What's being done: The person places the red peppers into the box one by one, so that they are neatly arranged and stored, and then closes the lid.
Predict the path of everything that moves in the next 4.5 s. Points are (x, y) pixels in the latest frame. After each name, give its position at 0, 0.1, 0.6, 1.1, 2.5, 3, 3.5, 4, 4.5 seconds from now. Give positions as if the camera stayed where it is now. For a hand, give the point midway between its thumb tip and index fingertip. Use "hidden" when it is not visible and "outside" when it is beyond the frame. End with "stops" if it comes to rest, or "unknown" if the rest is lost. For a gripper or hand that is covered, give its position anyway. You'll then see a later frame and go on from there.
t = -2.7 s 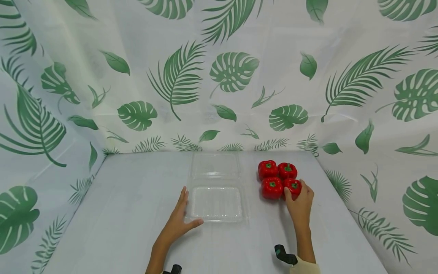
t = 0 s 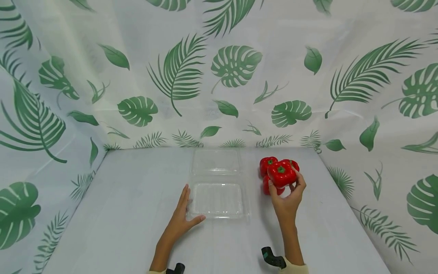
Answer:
red bell pepper: (282, 174) (278, 174) (261, 176) (243, 177) (217, 185) (208, 186) stops
right hand: (288, 177) (284, 177) (268, 177) (252, 179) (224, 184) (216, 184) stops

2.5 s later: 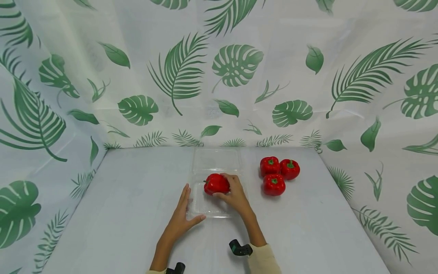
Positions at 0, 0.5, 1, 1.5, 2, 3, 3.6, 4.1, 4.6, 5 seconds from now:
red bell pepper: (217, 184) (208, 185) stops
right hand: (225, 183) (217, 184) (214, 184) (215, 184) (215, 184) (215, 185) (216, 184) (216, 184) (218, 183) (238, 170)

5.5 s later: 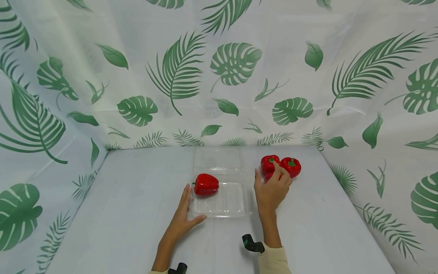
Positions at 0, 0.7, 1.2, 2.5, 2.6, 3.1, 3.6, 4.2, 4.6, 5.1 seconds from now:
red bell pepper: (272, 179) (275, 182) (276, 182) (269, 183) (268, 182) (259, 179) (247, 179) (236, 181) (234, 181) (233, 183)
right hand: (273, 167) (282, 180) (282, 182) (273, 180) (273, 179) (265, 176) (253, 179) (244, 180) (242, 180) (240, 181)

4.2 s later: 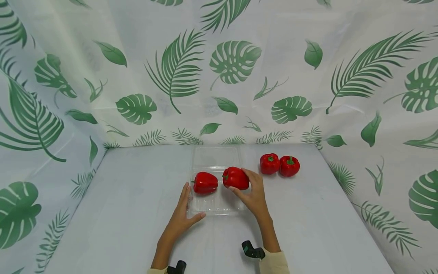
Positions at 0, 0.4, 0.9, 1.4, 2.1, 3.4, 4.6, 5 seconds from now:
right hand: (243, 178) (241, 178) (239, 180) (237, 180) (237, 182) (238, 183) (249, 175) (273, 168)

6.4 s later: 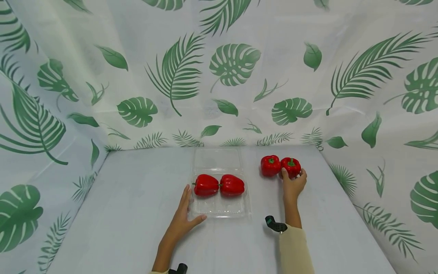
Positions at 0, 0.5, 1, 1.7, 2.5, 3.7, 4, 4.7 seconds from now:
red bell pepper: (291, 167) (291, 167) (291, 167) (288, 147) (288, 147) (289, 148) (302, 144) (310, 155)
right hand: (301, 168) (300, 167) (300, 167) (307, 167) (305, 152) (302, 146) (315, 143) (322, 151)

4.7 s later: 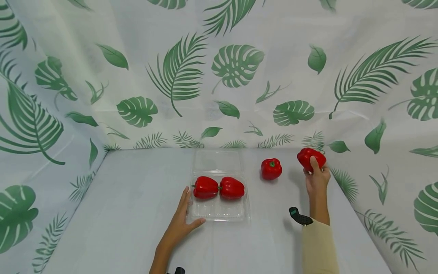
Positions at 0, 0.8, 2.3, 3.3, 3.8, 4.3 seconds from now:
red bell pepper: (311, 160) (293, 168) (228, 190) (210, 202) (206, 203) (205, 204)
right hand: (324, 156) (304, 162) (236, 188) (215, 200) stops

